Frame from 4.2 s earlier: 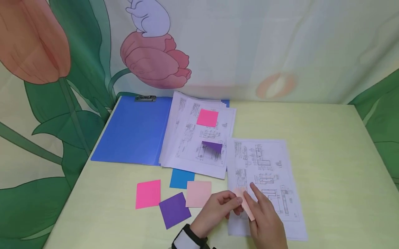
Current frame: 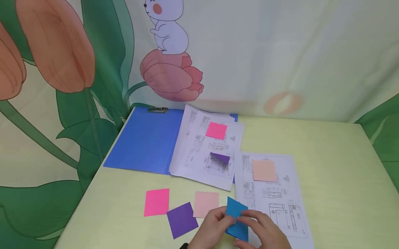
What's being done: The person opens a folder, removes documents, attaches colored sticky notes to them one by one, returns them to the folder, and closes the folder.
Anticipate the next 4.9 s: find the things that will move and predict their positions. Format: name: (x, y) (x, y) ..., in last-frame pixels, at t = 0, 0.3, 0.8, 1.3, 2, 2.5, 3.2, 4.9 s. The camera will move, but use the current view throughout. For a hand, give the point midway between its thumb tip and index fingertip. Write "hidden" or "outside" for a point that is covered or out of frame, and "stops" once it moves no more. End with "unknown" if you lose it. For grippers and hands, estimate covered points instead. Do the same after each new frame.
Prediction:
blue sticky note pad: (237, 219) (242, 210) (239, 223) (219, 216) (184, 192) stops
blue sticky note: hidden hidden (250, 218) (273, 206) (298, 210) (263, 216) (285, 219) (285, 220)
left hand: (227, 206) (236, 197) (232, 192) (215, 190) (175, 174) (243, 201) (253, 215) (256, 216)
right hand: (228, 218) (233, 212) (245, 207) (274, 196) (292, 201) unknown

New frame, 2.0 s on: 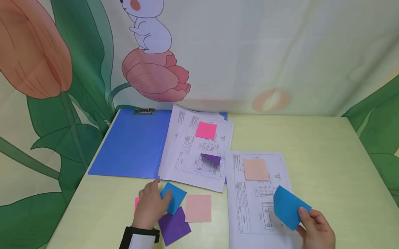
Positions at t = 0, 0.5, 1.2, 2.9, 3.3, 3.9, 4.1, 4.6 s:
blue sticky note: (290, 207) (255, 216) (277, 217) (277, 217) (280, 212) (275, 217) stops
left hand: (165, 178) (235, 202) (246, 214) (249, 216) (251, 213) (247, 214) (232, 206) (221, 197)

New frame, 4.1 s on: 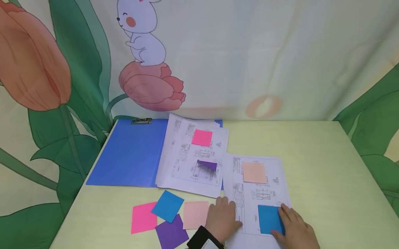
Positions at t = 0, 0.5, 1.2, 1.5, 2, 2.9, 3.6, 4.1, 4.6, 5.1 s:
peach sticky note: (254, 172) (254, 172) (223, 134) (198, 138) stops
blue sticky note pad: (168, 206) (168, 206) (168, 206) (168, 206) (170, 205) (224, 222) (227, 220) (213, 227) (165, 211) (165, 211)
blue sticky note: (271, 219) (271, 219) (226, 173) (201, 173) stops
technical drawing sheet: (259, 199) (257, 198) (218, 152) (194, 157) stops
blue sticky note: hidden hidden hidden hidden hidden hidden (238, 219) (257, 206) (273, 207) (241, 207)
left hand: (230, 211) (218, 202) (184, 154) (164, 157) (164, 195) (217, 203) (220, 201) (203, 204) (160, 198) (223, 195)
right hand: (262, 211) (263, 209) (269, 206) (265, 213) (268, 216) (217, 218) (231, 208) (256, 195) (268, 198) unknown

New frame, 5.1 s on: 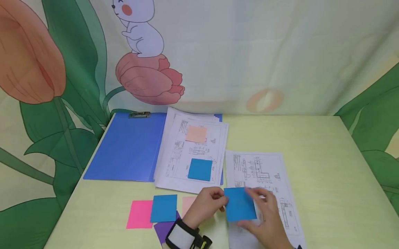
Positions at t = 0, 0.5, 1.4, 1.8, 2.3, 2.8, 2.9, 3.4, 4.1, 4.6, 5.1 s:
peach sticky note pad: (188, 203) (188, 203) (188, 203) (188, 203) (188, 203) (188, 203) (189, 206) (191, 216) (210, 212) (211, 217) (200, 224)
blue sticky note: (240, 204) (256, 166) (256, 169) (255, 168) (250, 168) (255, 168) stops
peach sticky note: hidden hidden hidden hidden hidden hidden hidden hidden hidden (221, 222) (258, 198)
left hand: (221, 191) (232, 170) (234, 172) (234, 172) (234, 172) (226, 178) (214, 184) (192, 199) (207, 193) (208, 201) (199, 197)

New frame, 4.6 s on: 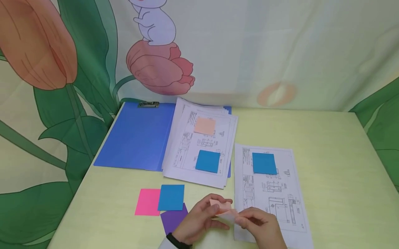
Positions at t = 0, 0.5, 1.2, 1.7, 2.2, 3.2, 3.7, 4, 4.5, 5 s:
peach sticky note pad: (222, 210) (208, 216) (197, 206) stops
technical drawing sheet: (270, 191) (270, 191) (270, 191) (270, 191) (270, 191) (270, 191) (270, 191) (274, 190) (208, 149) (206, 142)
blue sticky note: (264, 163) (264, 163) (264, 163) (264, 163) (264, 163) (264, 163) (264, 163) (264, 163) (217, 125) (207, 123)
peach sticky note: (229, 214) (266, 193) (285, 204) (284, 206) (284, 208) (284, 207) (282, 212) (282, 212) (213, 158) (211, 157)
left hand: (216, 194) (207, 189) (237, 197) (253, 212) (255, 211) (255, 209) (243, 205) (228, 198) (175, 147) (177, 141)
right hand: (227, 206) (264, 185) (272, 204) (271, 206) (270, 209) (261, 206) (279, 203) (276, 204) (263, 185) (218, 143)

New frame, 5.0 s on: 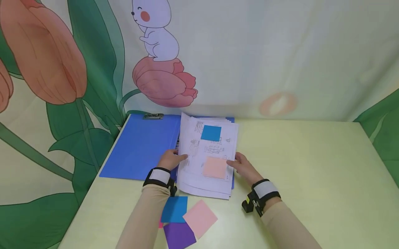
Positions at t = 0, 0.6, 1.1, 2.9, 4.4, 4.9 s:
technical drawing sheet: (208, 154) (239, 149) (243, 168) (232, 150) (244, 153) (243, 154)
blue sticky note: (211, 133) (251, 127) hidden (231, 126) (241, 131) (240, 133)
peach sticky note: (215, 167) (243, 173) (253, 176) (243, 168) (255, 169) (254, 169)
stack of documents: (207, 157) (236, 141) (241, 157) (232, 150) (243, 153) (243, 154)
blue folder with metal clips: (167, 144) (167, 144) (167, 144) (170, 150) (206, 155) (207, 157)
left hand: (180, 151) (205, 159) unknown
right hand: (222, 153) (252, 138) (254, 149) (239, 162) (252, 160) (253, 158)

